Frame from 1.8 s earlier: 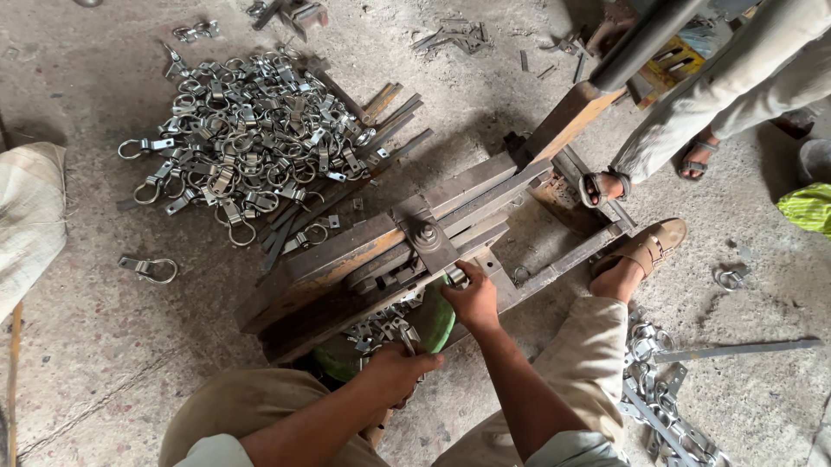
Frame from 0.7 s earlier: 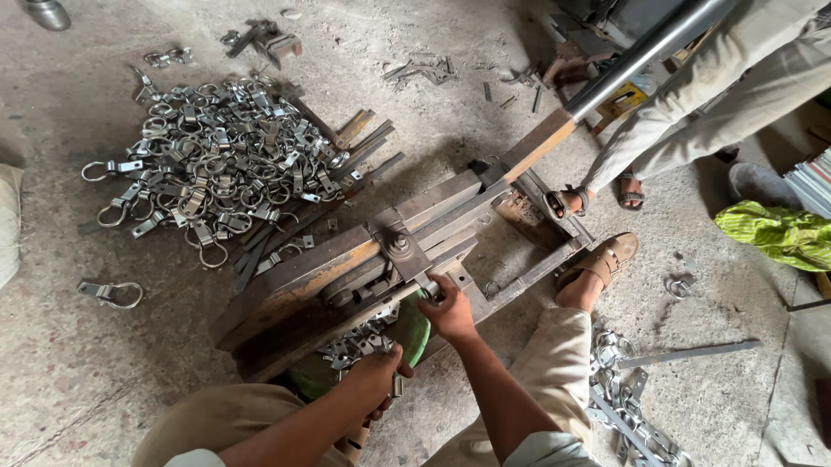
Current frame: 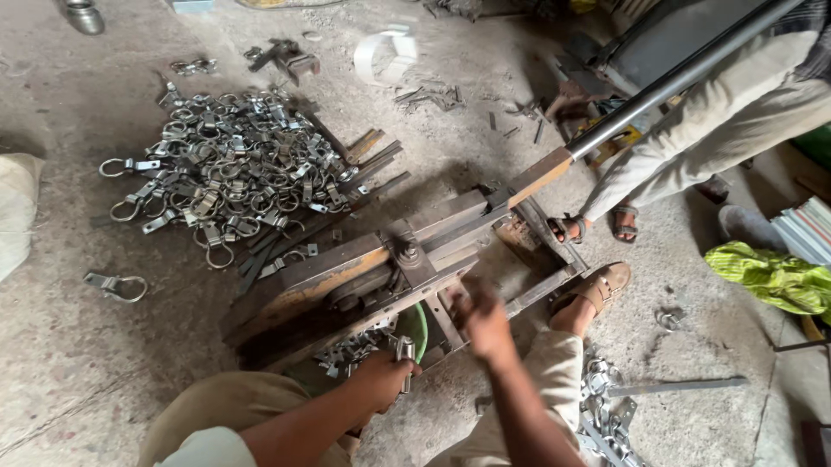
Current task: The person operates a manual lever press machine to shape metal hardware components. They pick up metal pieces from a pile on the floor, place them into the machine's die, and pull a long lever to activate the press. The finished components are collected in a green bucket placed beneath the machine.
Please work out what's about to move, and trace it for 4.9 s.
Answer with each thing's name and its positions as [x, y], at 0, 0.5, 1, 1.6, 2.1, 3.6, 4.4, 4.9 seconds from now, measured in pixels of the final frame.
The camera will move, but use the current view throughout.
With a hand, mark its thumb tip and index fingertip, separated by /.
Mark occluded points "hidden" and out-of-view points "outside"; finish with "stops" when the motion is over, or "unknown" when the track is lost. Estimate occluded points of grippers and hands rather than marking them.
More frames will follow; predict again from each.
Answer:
metal ring clamp: hidden [413, 382] [454, 299] [447, 303] [439, 307] [441, 296] [437, 300] [498, 366]
bunch of metal ring clamps: [404, 361] [403, 394] [385, 374] [407, 382] [406, 376] [402, 380] [408, 392] [405, 385]
left hand: [408, 364]/[415, 374] [419, 402]/[421, 396] [393, 379]/[407, 371] [427, 379]/[416, 386] [430, 377]/[417, 386] [426, 383]/[410, 397] [410, 393]/[412, 388] [406, 383]/[408, 377]
right hand: [457, 292]/[465, 273] [415, 358]/[409, 367] [443, 324]/[464, 302] [442, 319]/[451, 291] [435, 326]/[442, 296] [429, 303]/[442, 289] [425, 306]/[435, 292] [502, 346]/[495, 349]

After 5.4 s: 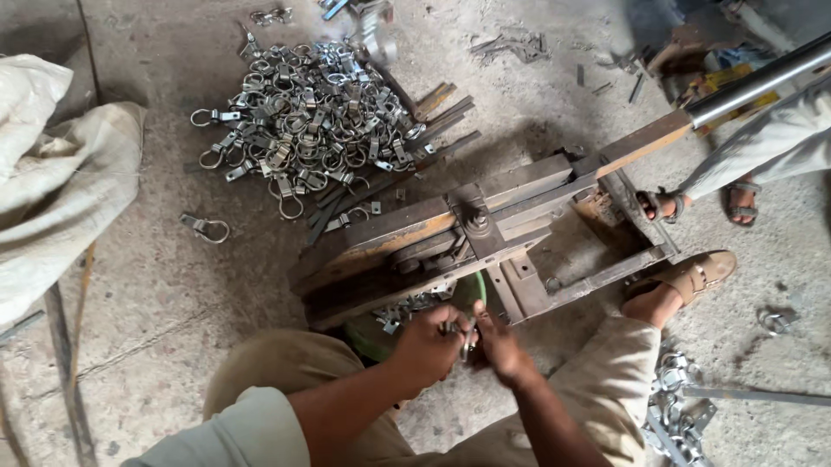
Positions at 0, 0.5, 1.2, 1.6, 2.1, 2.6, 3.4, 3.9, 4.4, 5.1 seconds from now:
metal ring clamp: [469, 337] [510, 310] [496, 271] [495, 273] [519, 256] [502, 260] [488, 265] [492, 262] [605, 300] hidden
bunch of metal ring clamps: [453, 332] [445, 319] [456, 333] [453, 341] [451, 337] [455, 337] [456, 337] [452, 335] [448, 333] [436, 332]
left hand: [461, 338]/[466, 334] [457, 328]/[455, 333] [462, 348]/[471, 349] [461, 352]/[469, 356] [460, 345]/[469, 348] [464, 344]/[474, 346] [462, 342]/[473, 346] [457, 341]/[465, 343] [449, 329]/[457, 327] [444, 332]/[452, 331]
right hand: [481, 304]/[466, 313] [504, 294]/[499, 288] [485, 293]/[502, 257] [484, 292]/[501, 259] [508, 285]/[536, 265] [488, 273]/[508, 250] [476, 279]/[496, 250] [478, 278]/[501, 252] [598, 281]/[591, 288] [458, 307]/[443, 314]

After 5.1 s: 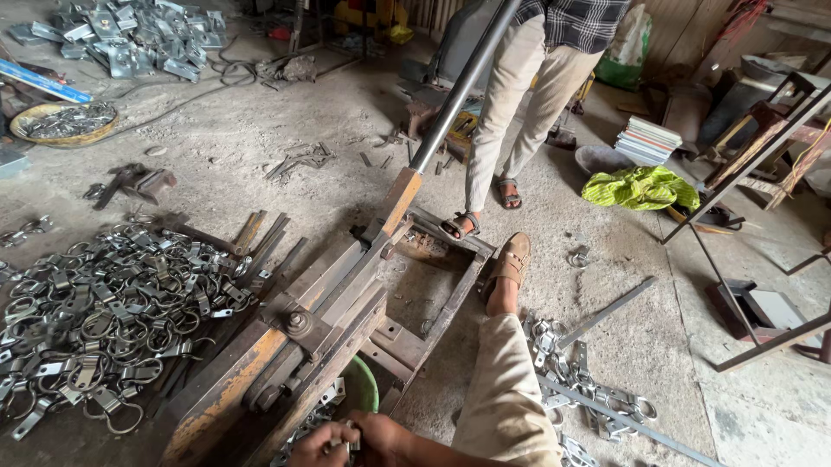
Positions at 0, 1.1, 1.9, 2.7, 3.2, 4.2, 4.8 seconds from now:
metal ring clamp: [351, 438] [368, 344] [362, 348] [369, 348] [370, 324] [353, 347] [443, 365]
bunch of metal ring clamps: [335, 448] [311, 428] [314, 428] [312, 431] [312, 433] [319, 436] [322, 436]
left hand: [343, 443]/[351, 437] [327, 433]/[334, 425] [330, 432]/[337, 423] [329, 432]/[334, 425] [330, 438]/[337, 428] stops
right hand: [348, 408]/[337, 424] [370, 362]/[374, 331] [364, 368]/[368, 340] [366, 369]/[374, 340] [374, 351]/[382, 320] [351, 364]/[359, 335] [440, 348]/[431, 347]

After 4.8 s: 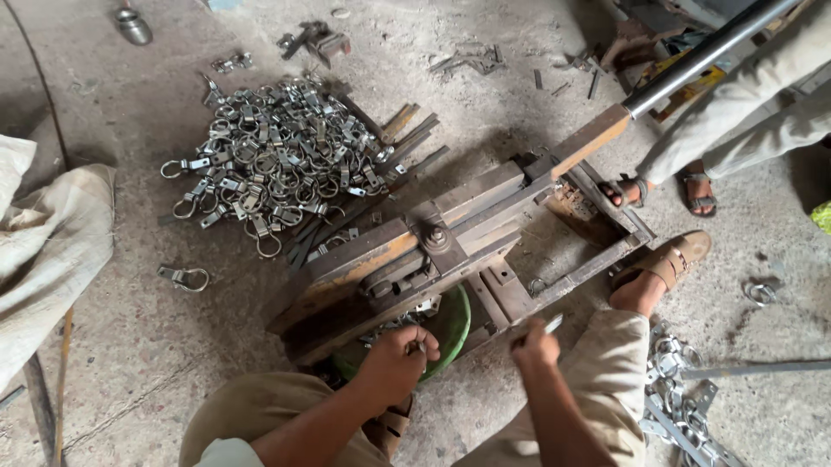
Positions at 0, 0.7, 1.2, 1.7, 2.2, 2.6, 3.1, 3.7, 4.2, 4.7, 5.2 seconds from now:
metal ring clamp: hidden [444, 353] [490, 273] [469, 286] [468, 284] [492, 271] [488, 260] [467, 277] [470, 276] [542, 278] hidden
metal ring clamp: hidden hidden [429, 367] [442, 366] [440, 364] [437, 364] [437, 365] [442, 365] [429, 371] [436, 374] [435, 341]
left hand: [421, 355]/[434, 351] [443, 387]/[452, 392] [438, 381]/[443, 374] [452, 378]/[452, 369] [453, 376]/[453, 367] [450, 374]/[446, 364] [451, 377]/[449, 366] [453, 380]/[451, 368] [443, 383]/[433, 367] [451, 389]/[437, 370] [452, 431]/[457, 410]
right hand: [543, 314]/[533, 308] [446, 331]/[433, 345] [483, 296]/[498, 274] [466, 303]/[475, 272] [463, 299]/[478, 279] [485, 299]/[505, 280] [480, 282]/[501, 259] [456, 290]/[471, 265] [456, 286]/[475, 264] [571, 271]/[555, 267] [443, 340]/[426, 349]

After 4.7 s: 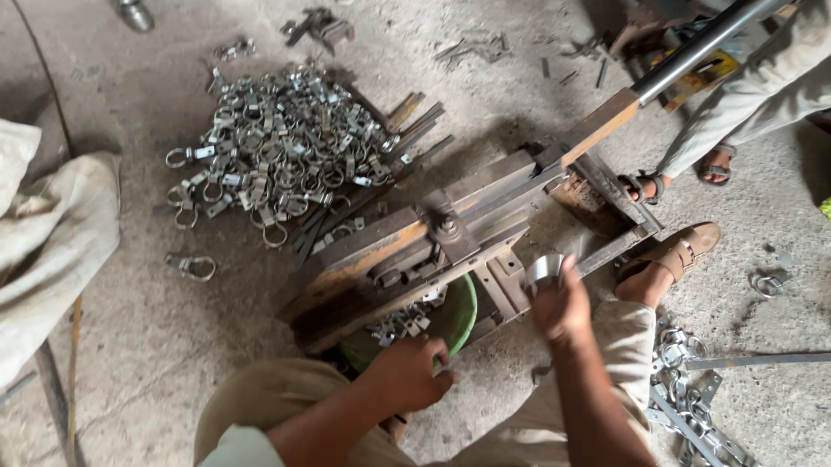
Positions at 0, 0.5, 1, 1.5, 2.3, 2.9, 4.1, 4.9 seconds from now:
metal ring clamp: [441, 367] [440, 335] [499, 267] [482, 275] [476, 278] [497, 260] [460, 274] [524, 155]
left hand: [456, 382]/[441, 363] [458, 422]/[462, 402] [434, 439]/[442, 397] [438, 439]/[448, 396] [374, 265]/[338, 218] [364, 287]/[324, 239] [366, 291]/[328, 245] [426, 290]/[417, 255]
right hand: [574, 263]/[558, 260] [447, 333]/[430, 343] [495, 297]/[516, 268] [478, 297]/[492, 269] [470, 300]/[484, 273] [490, 285]/[510, 261] [448, 289]/[466, 263] [575, 229]/[583, 206]

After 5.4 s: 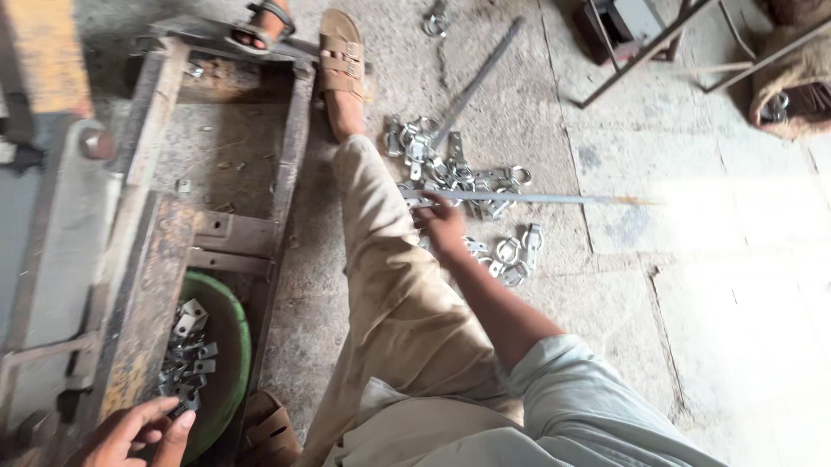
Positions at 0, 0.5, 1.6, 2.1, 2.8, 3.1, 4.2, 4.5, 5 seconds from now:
metal ring clamp: [473, 248] [465, 270] [492, 216] [471, 243] [339, 285] [318, 286] [312, 309] [347, 307] [335, 304]
metal ring clamp: hidden [467, 277] [467, 277] [467, 277] [467, 277] [467, 277] [472, 285] [495, 215] [316, 292]
left hand: [187, 418]/[170, 402] [201, 392]/[186, 381] [263, 371]/[256, 359] [277, 367]/[271, 355] [297, 277]/[318, 263] [258, 295]/[296, 282] [257, 313]/[291, 303] [298, 309]/[334, 295] [255, 310]/[295, 288]
right hand: [419, 207]/[420, 191] [469, 284]/[472, 271] [483, 246]/[477, 234] [465, 278]/[463, 259] [336, 296]/[336, 272] [463, 266]/[461, 242] [452, 308]/[474, 290] [438, 247]/[447, 221] [379, 307]/[368, 291]

